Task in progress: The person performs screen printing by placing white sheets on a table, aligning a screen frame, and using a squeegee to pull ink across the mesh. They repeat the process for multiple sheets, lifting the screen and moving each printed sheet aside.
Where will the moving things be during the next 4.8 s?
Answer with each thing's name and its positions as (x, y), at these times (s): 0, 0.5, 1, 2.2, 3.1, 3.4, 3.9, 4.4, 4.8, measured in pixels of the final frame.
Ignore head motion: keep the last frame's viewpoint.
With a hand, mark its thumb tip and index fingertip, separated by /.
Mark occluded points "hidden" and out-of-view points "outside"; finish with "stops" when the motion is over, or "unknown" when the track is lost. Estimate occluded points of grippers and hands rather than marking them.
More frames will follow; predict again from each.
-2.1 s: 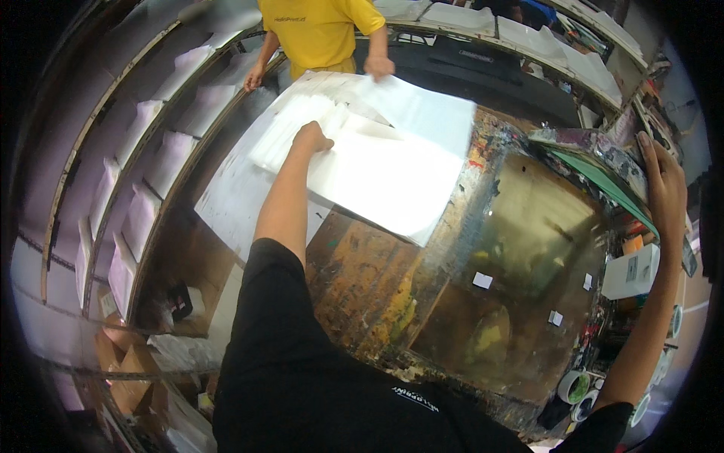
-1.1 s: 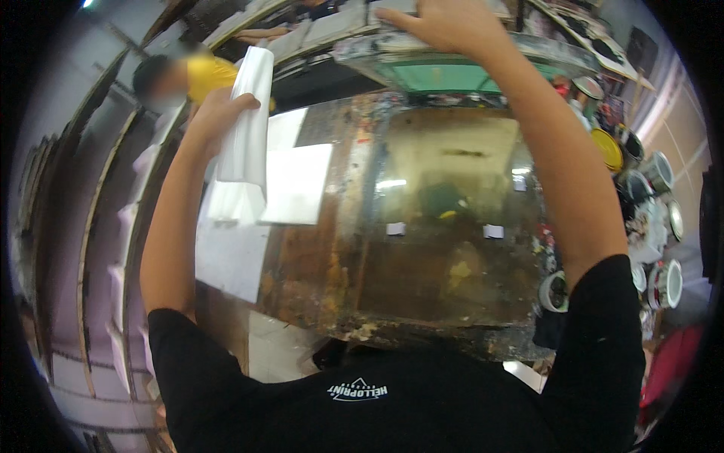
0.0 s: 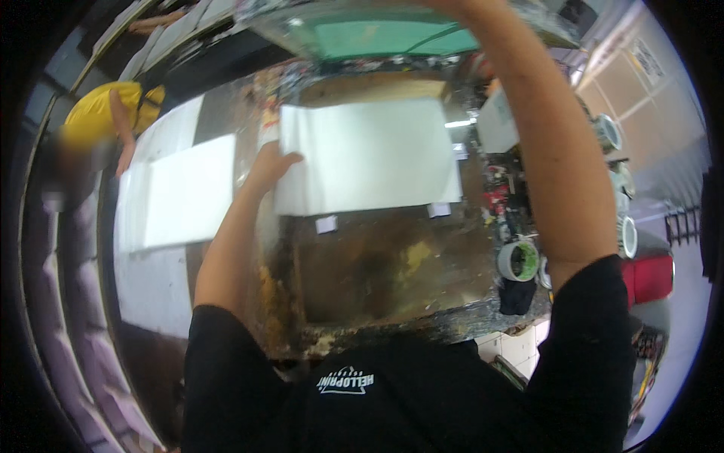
screen printing frame with green mesh: (396, 28) (397, 41) (393, 21) (403, 26) (401, 35) (401, 36) (400, 35) (401, 142) (394, 143)
squeegee: hidden hidden hidden hidden hidden hidden hidden (388, 204) (383, 160)
left hand: (301, 156)/(293, 151) (305, 161)/(284, 162) (376, 129)/(353, 97) (444, 187)/(445, 144) (443, 124)/(416, 97) (410, 120)/(391, 99) (356, 108)/(321, 84) (368, 240)/(316, 200) (367, 250)/(319, 208)
right hand: outside outside outside outside outside outside outside (408, 218)/(399, 201) (391, 171)/(384, 157)

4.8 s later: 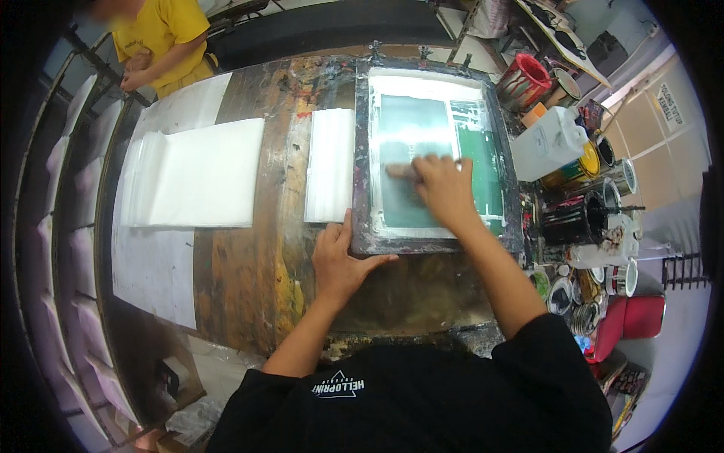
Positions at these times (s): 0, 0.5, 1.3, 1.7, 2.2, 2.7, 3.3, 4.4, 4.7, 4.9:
screen printing frame with green mesh: (432, 156) (432, 153) (480, 104) (471, 53) (474, 77) (486, 67) (496, 83) (428, 151) (435, 148) (443, 154)
squeegee: (416, 171) (411, 87) (456, 50) hidden hidden hidden (447, 15) (412, 83) (421, 157) (424, 215)
translucent white plastic sheet: hidden hidden (405, 173) (398, 169) (359, 169) (78, 172) stops
left hand: (390, 259)/(347, 211) (392, 260)/(346, 208) (412, 229)/(362, 169) (412, 247)/(360, 204) (292, 187)/(272, 167) (446, 216)/(447, 189) (425, 181)/(390, 139) (390, 261)/(346, 209) (388, 254)/(345, 206) (394, 242)/(349, 196)
right hand: (422, 183)/(419, 168) (416, 98)/(414, 86) (423, 53)/(482, 64) outside/(492, 17) (428, 5)/(485, 52) outside/(490, 35) (417, 16)/(474, 36) (415, 87)/(412, 75) (427, 168)/(425, 152) (418, 229)/(437, 208)

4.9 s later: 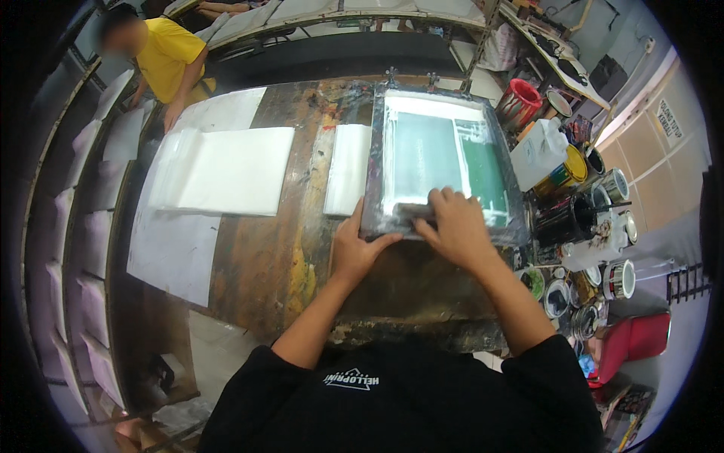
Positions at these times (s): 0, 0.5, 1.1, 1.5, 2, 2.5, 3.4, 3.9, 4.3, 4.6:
screen printing frame with green mesh: (442, 159) (465, 93) (463, 82) (466, 89) (471, 79) (470, 85) (436, 163) (433, 164) (436, 161) (443, 157)
squeegee: (427, 211) (446, 55) (443, 38) hidden hidden hidden (422, 226) (418, 115) (424, 153) (430, 199)
translucent white plastic sheet: (347, 170) (347, 170) (409, 170) (315, 156) (324, 134) (324, 134) (324, 134) hidden hidden hidden
translucent white plastic sheet: hidden hidden hidden (432, 174) (417, 175) (412, 176) (348, 169) stops
left hand: (400, 233)/(364, 193) (405, 241)/(365, 203) (394, 175)/(361, 154) (338, 177)/(322, 149) (452, 215)/(452, 191) (454, 215)/(453, 191) (393, 249)/(362, 207) (392, 256)/(361, 205) (393, 250)/(360, 204) (401, 224)/(363, 183)
right hand: (421, 223)/(438, 205) (428, 56)/(466, 69) (423, 26)/(463, 57) (419, 34)/(464, 64) (419, 1)/(471, 45) (418, 16)/(465, 44) (431, 238)/(425, 219) (425, 119)/(421, 109) (429, 160)/(430, 150) (418, 208)/(443, 191)

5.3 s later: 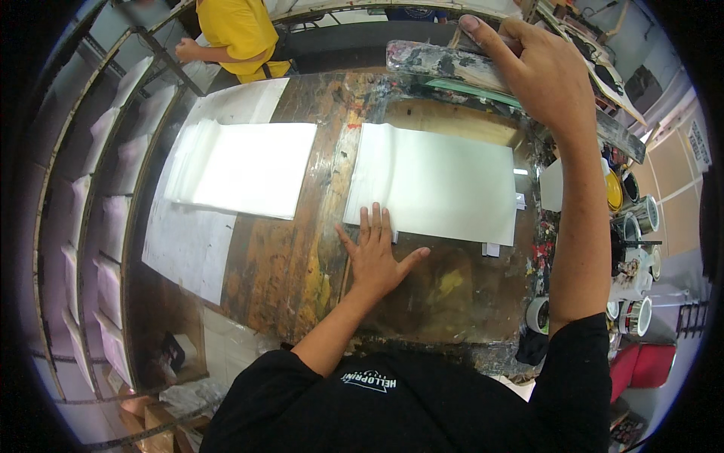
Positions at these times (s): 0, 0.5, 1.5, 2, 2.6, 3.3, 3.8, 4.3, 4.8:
screen printing frame with green mesh: (507, 91) (514, 108) (514, 102) (511, 99) (478, 171) (466, 175) (471, 174) (493, 147) (504, 90)
squeegee: (489, 41) (486, 54) hidden hidden (458, 187) (449, 124) (455, 191) (481, 127) (490, 39)
translucent white plastic sheet: (433, 183) (405, 171) (254, 110) (254, 110) hidden hidden hidden hidden hidden
translucent white plastic sheet: hidden hidden (436, 180) (434, 186) (371, 174) (371, 174) (371, 174) (371, 174) (437, 183)
left hand: (424, 253)/(380, 210) (348, 177)/(324, 150) (482, 224)/(484, 202) (485, 235)/(489, 211) (437, 239)/(402, 184) (412, 270)/(383, 214) (412, 262)/(382, 211) (438, 236)/(392, 173) (437, 245)/(392, 200)
right hand: (469, 32)/(509, 52) (462, 48)/(502, 66) (458, 11)/(512, 49) outside/(514, 42) (464, 199)/(471, 177) (453, 128)/(452, 118) (456, 201)/(460, 185) (459, 123)/(502, 128) (469, 20)/(515, 61)

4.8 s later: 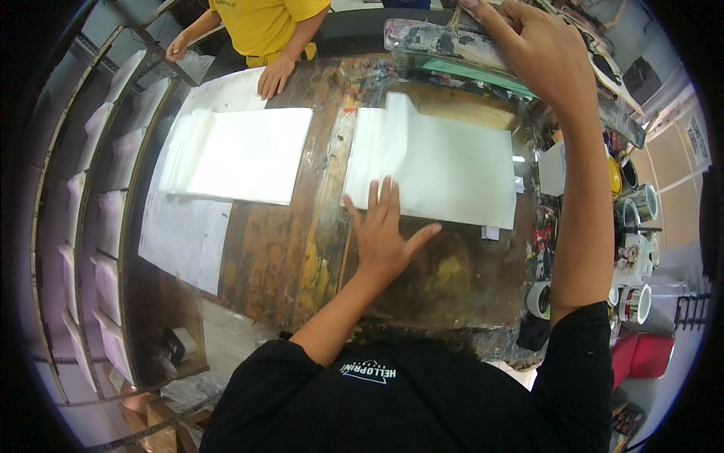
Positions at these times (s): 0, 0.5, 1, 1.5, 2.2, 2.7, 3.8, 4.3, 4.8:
screen printing frame with green mesh: (503, 70) (508, 83) (508, 76) (513, 80) (510, 76) (476, 158) (467, 159) (498, 133) (504, 65)
squeegee: (489, 19) hidden hidden hidden hidden (457, 191) (454, 148) (479, 120) (493, 12)
translucent white plastic sheet: (436, 165) (360, 147) (345, 134) (345, 134) (345, 134) hidden hidden hidden hidden
translucent white plastic sheet: hidden (466, 182) (449, 170) (445, 167) (439, 170) (368, 162) (368, 162) (368, 162) (432, 166)
left hand: (436, 228)/(389, 184) (299, 151)/(273, 132) (477, 218)/(480, 193) (479, 200)/(479, 184) (484, 218)/(487, 193) (431, 233)/(383, 174) (417, 251)/(381, 196) (437, 195)/(385, 137) (431, 238)/(386, 195)
right hand: outside/(514, 42) (465, 14)/(513, 56) outside/(517, 30) outside/(506, 29) outside/(510, 32) (463, 199)/(465, 178) (456, 159)/(457, 143) (451, 119)/(495, 119) outside/(511, 29)

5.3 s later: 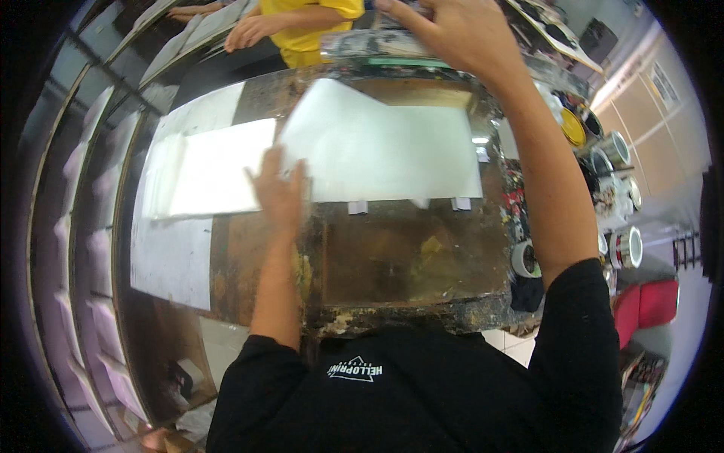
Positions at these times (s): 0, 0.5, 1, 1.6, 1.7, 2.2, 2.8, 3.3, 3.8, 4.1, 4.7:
screen printing frame with green mesh: (447, 54) (444, 48) (443, 45) (428, 139) (427, 139) (422, 137) (426, 134) (436, 65) (442, 46) (448, 58) (441, 49)
squeegee: hidden hidden hidden (412, 199) (414, 204) (402, 84) (417, 185) (420, 33) (416, 7) (414, 16) hidden
translucent white plastic sheet: (356, 143) (183, 55) (183, 55) (183, 55) (183, 55) hidden hidden hidden hidden hidden hidden
translucent white plastic sheet: hidden (402, 157) (399, 155) (334, 155) (334, 155) (334, 155) (334, 155) (334, 155) (399, 147) (336, 130) (298, 119)
left hand: (298, 162)/(279, 146) (443, 198)/(444, 178) (444, 195)/(443, 171) (389, 229)/(349, 187) (388, 233)/(350, 190) (391, 237)/(350, 189) (392, 216)/(350, 175) (358, 192)/(330, 171) (347, 154)/(343, 161) (256, 142)/(240, 140) (438, 187)/(435, 165)
right hand: (385, 4)/(436, 27) outside/(440, 13) outside (429, 211)/(423, 194) (425, 214)/(418, 197) (409, 89)/(405, 78) (414, 192)/(431, 175) (402, 29)/(441, 38) (395, 1)/(432, 11) (390, 6)/(440, 30) outside/(442, 13)

